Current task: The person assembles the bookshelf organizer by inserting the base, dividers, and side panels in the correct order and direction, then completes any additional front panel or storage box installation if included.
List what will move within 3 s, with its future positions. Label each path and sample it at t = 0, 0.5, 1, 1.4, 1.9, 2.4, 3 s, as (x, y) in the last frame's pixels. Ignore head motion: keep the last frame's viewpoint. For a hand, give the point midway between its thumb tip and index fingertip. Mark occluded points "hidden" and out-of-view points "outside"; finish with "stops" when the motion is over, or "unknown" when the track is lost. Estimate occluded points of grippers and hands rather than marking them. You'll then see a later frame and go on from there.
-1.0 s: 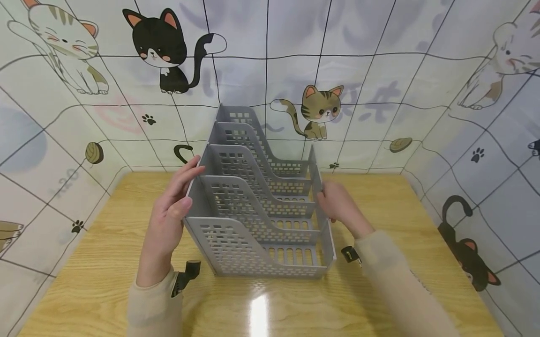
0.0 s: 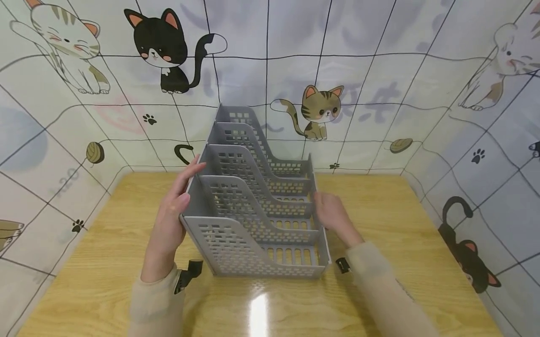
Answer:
gray plastic file organizer with dividers: (251, 204) (251, 204) (253, 204) (259, 205) (268, 209) (276, 216) (287, 195)
narrow gray front panel: (318, 212) (315, 213) (319, 216) (324, 224) (332, 239) (335, 256) (303, 256)
left hand: (201, 178) (201, 178) (204, 176) (210, 173) (218, 158) (214, 196) (219, 164)
right hand: (321, 201) (316, 206) (321, 199) (328, 203) (348, 187) (360, 207) (360, 233)

